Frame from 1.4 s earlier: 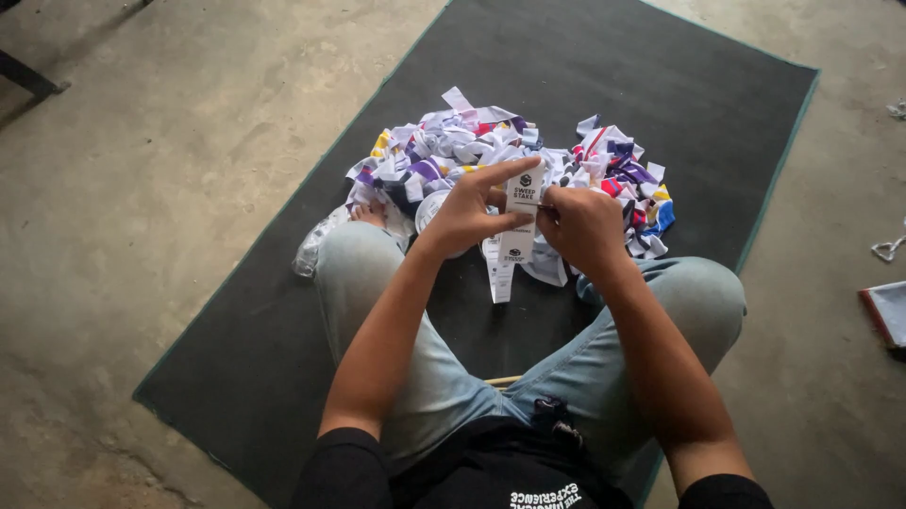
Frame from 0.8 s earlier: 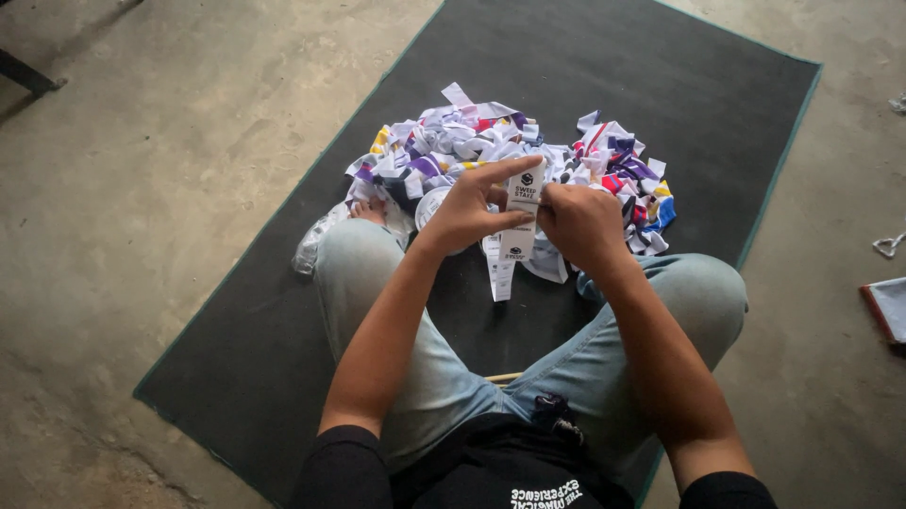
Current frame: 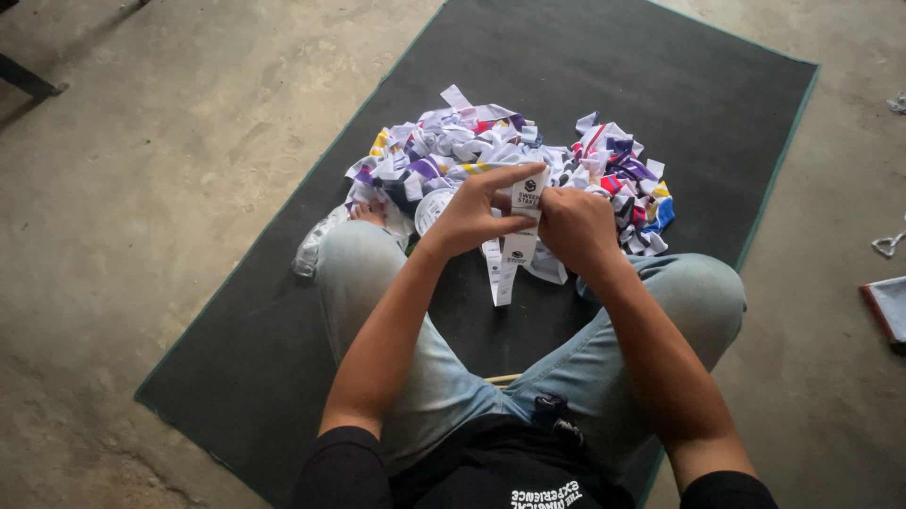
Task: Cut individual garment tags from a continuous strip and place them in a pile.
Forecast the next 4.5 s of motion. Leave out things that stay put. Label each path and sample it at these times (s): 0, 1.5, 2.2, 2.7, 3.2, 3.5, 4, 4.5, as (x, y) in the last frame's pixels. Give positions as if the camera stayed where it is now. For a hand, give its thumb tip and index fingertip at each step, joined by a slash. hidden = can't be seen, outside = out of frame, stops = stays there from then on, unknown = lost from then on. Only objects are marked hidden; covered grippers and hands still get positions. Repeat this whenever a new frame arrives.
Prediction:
white printed tag strip: (521, 226) (520, 226) (518, 226) (519, 226) (520, 226) (516, 213) (554, 194) (571, 207)
black thread snips: (542, 213) (544, 210) (542, 208) (544, 211) (543, 212) (577, 174) (639, 151) (684, 141)
single white garment tag: hidden hidden hidden hidden hidden hidden (500, 266) (474, 317)
left hand: (536, 221)/(542, 154) (533, 221)/(539, 151) (528, 221)/(536, 150) (531, 225)/(538, 151) (530, 224)/(537, 151) (528, 213)/(528, 137) (517, 243)/(538, 208) (485, 306)/(496, 297)
right hand: (539, 210)/(547, 210) (538, 210)/(546, 214) (537, 205)/(542, 210) (541, 211)/(547, 213) (542, 209)/(546, 212) (553, 189)/(567, 182) (625, 156)/(590, 129) (654, 150)/(631, 139)

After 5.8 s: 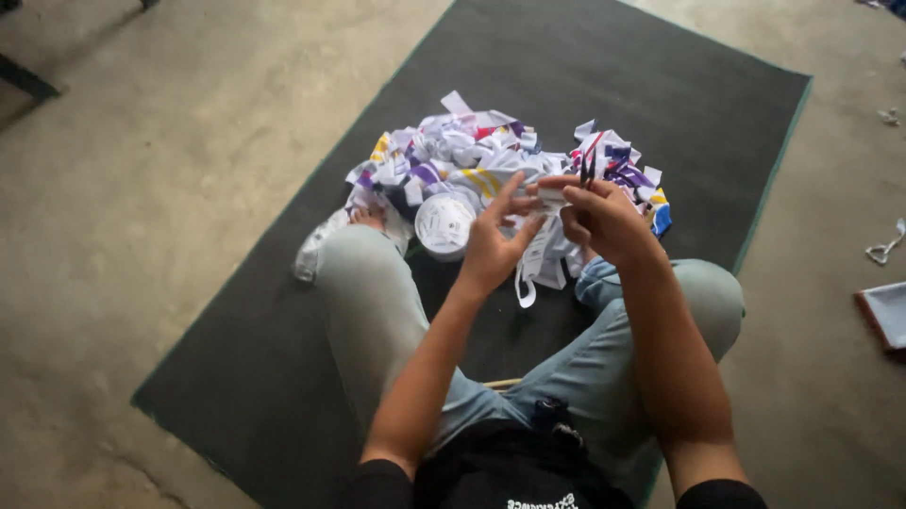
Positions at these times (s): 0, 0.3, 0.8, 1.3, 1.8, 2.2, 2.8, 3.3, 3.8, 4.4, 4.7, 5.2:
white printed tag strip: (539, 238) (539, 235) (535, 239) (580, 225) (530, 246) (513, 241) (531, 255) (532, 255) (531, 257) (530, 256) (526, 254) (544, 235)
black thread snips: (587, 170) (589, 178) (584, 181) (642, 148) (584, 168) (576, 186) (561, 219) (562, 222) (559, 220) (551, 219) (559, 211) (623, 194)
left hand: (544, 220)/(522, 173) (542, 204)/(519, 144) (558, 218)/(551, 201) (570, 269)/(579, 262) (535, 259)/(544, 222) (525, 206)/(521, 173) (551, 244)/(555, 194) (551, 248)/(556, 199) (550, 249)/(555, 197) (549, 247)/(554, 197) (543, 239)/(545, 186) (552, 257)/(556, 214)
right hand: (563, 186)/(544, 175) (571, 201)/(548, 181) (564, 200)/(541, 174) (611, 153)/(596, 145) (564, 176)/(571, 180) (554, 201)/(572, 207) (557, 215)/(567, 223) (554, 208)/(567, 226) (552, 208)/(570, 224) (547, 213)/(562, 225) (558, 215)/(570, 215) (590, 211)/(545, 175)

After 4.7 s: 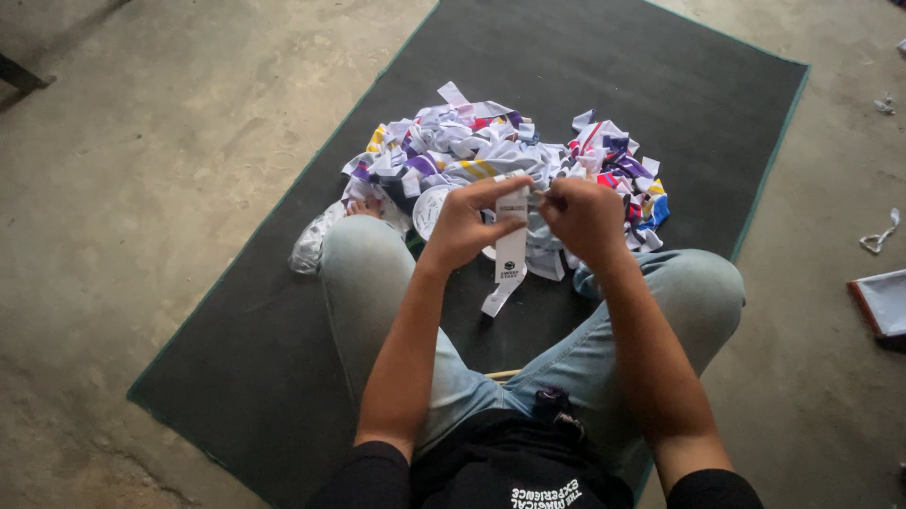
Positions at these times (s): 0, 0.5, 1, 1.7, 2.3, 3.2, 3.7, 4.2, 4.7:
white printed tag strip: (510, 240) (528, 221) (581, 175) (581, 186) (555, 206) (561, 245) (527, 224) (509, 216) (524, 230)
black thread snips: (544, 198) (605, 180) (690, 155) (685, 178) (657, 167) (626, 154) (622, 151) (548, 181) (575, 184)
single white garment tag: hidden (527, 256) (520, 274) (438, 233) hidden hidden hidden hidden hidden
left hand: (526, 225)/(527, 172) (535, 243)/(540, 201) (529, 251)/(528, 235) (433, 225)/(424, 227) (492, 180)/(520, 176) (534, 305)/(549, 287) (540, 209)/(538, 167) (512, 163)/(505, 140) (536, 203)/(536, 165)
right hand: (544, 202)/(555, 202) (572, 196)/(528, 161) (684, 152)/(645, 115) (663, 182)/(622, 158) (597, 184)/(568, 162) (603, 153)/(600, 180) (599, 153)/(577, 146) (515, 206)/(520, 195) (536, 206)/(544, 202)

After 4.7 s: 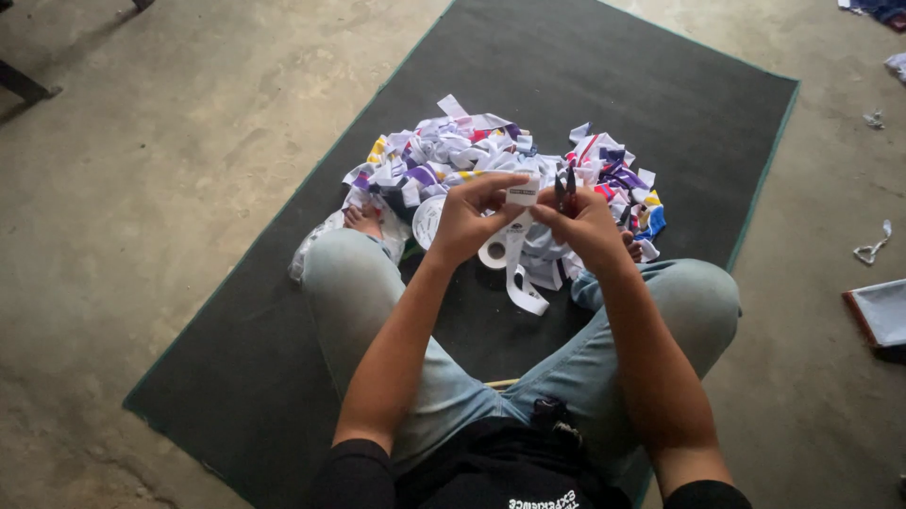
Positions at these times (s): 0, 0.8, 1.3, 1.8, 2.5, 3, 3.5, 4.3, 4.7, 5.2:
white printed tag strip: (517, 233) (517, 236) (524, 240) (523, 240) (523, 240) (524, 240) (528, 246) (529, 251) (528, 249) (514, 241)
black thread snips: (565, 189) (557, 208) (549, 221) (549, 222) (548, 222) (548, 222) (547, 225) hidden hidden (569, 192)
left hand: (527, 206)/(528, 170) (516, 225)/(521, 170) (520, 239)/(531, 187) (522, 240)/(533, 187) (522, 241)/(534, 189) (521, 242)/(535, 191) (523, 244)/(537, 193) (525, 246)/(540, 197) (523, 245)/(539, 197) (504, 217)/(508, 169)
right hand: (528, 210)/(536, 207) (545, 212)/(562, 214) (542, 224)/(547, 221) (546, 222)/(546, 223) (545, 223)/(548, 224) (543, 219)/(546, 223) (542, 222)/(546, 225) (534, 216)/(547, 231) (534, 218)/(550, 226) (545, 207)/(557, 190)

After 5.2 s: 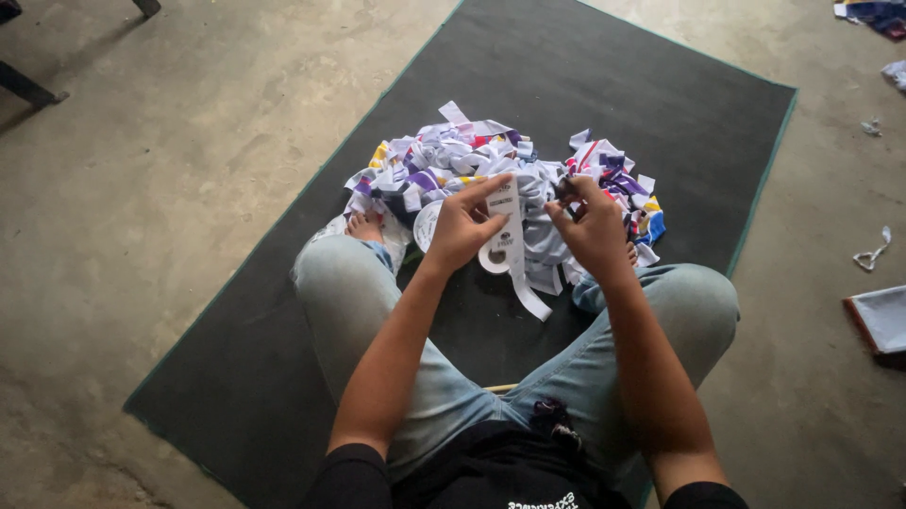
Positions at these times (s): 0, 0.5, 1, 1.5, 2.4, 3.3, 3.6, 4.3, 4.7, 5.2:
white printed tag strip: (514, 243) (522, 234) (553, 202) (579, 221) (542, 199) (525, 263) (513, 219) (520, 256) (517, 248) (523, 265)
black thread snips: (569, 195) (603, 184) (641, 170) (624, 181) (584, 179) (543, 183) (546, 193) hidden hidden hidden
single white garment tag: hidden (515, 249) (491, 268) (487, 279) (454, 220) hidden hidden hidden hidden hidden
left hand: (504, 220)/(508, 172) (522, 239)/(532, 204) (496, 256)/(509, 242) (478, 271)/(472, 261) (463, 225)/(450, 214) (523, 215)/(506, 188) (520, 218)/(507, 189) (524, 227)/(508, 200) (518, 220)/(503, 191) (540, 238)/(532, 209)
right hand: (545, 210)/(557, 193) (554, 216)/(543, 171) (613, 177)/(585, 154) (590, 188)/(581, 170) (551, 185)/(546, 169) (507, 184)/(507, 182) (511, 196)/(508, 188) (520, 257)/(529, 218) (518, 264)/(522, 257) (520, 280)/(525, 281)

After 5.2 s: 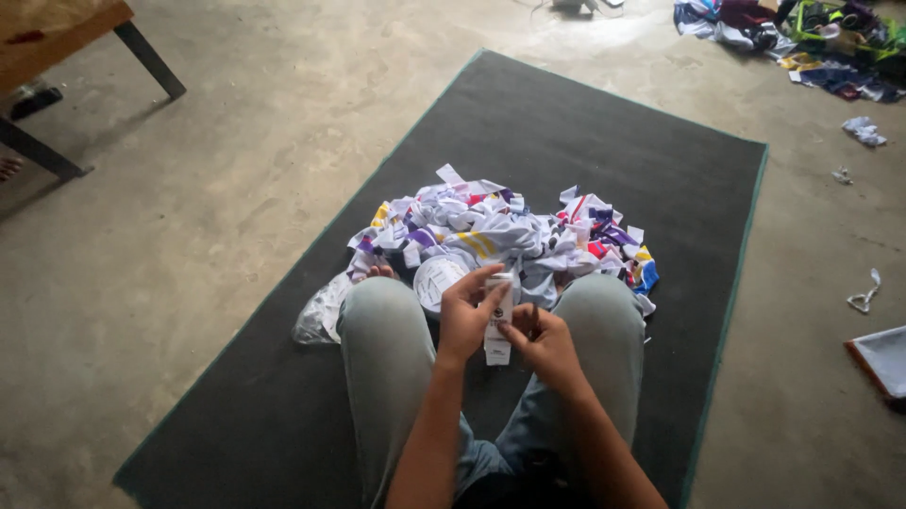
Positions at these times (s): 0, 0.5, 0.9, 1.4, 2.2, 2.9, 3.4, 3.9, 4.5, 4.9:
white printed tag strip: (498, 314) (502, 313) (500, 308) (508, 301) (508, 302) (509, 304) (510, 308) (515, 293) (519, 309) (509, 313)
black thread snips: hidden (541, 301) (539, 270) (533, 250) (543, 249) (541, 250) (548, 252) (559, 248) (554, 251) (535, 254)
left hand: (511, 288)/(503, 262) (505, 290)/(501, 264) (503, 288)/(498, 266) (509, 293)/(479, 249) (511, 291)/(513, 282) (519, 296)/(520, 278) (522, 300)/(522, 283) (526, 301)/(526, 285) (524, 308)/(528, 288) (506, 294)/(507, 276)
right hand: (498, 329)/(503, 329) (501, 310)/(502, 306) (509, 281)/(511, 277) (504, 274)/(508, 257) (512, 269)/(518, 258) (510, 271)/(515, 260) (513, 269)/(520, 258) (524, 263)/(529, 252) (521, 267)/(525, 256) (522, 272)/(534, 255)

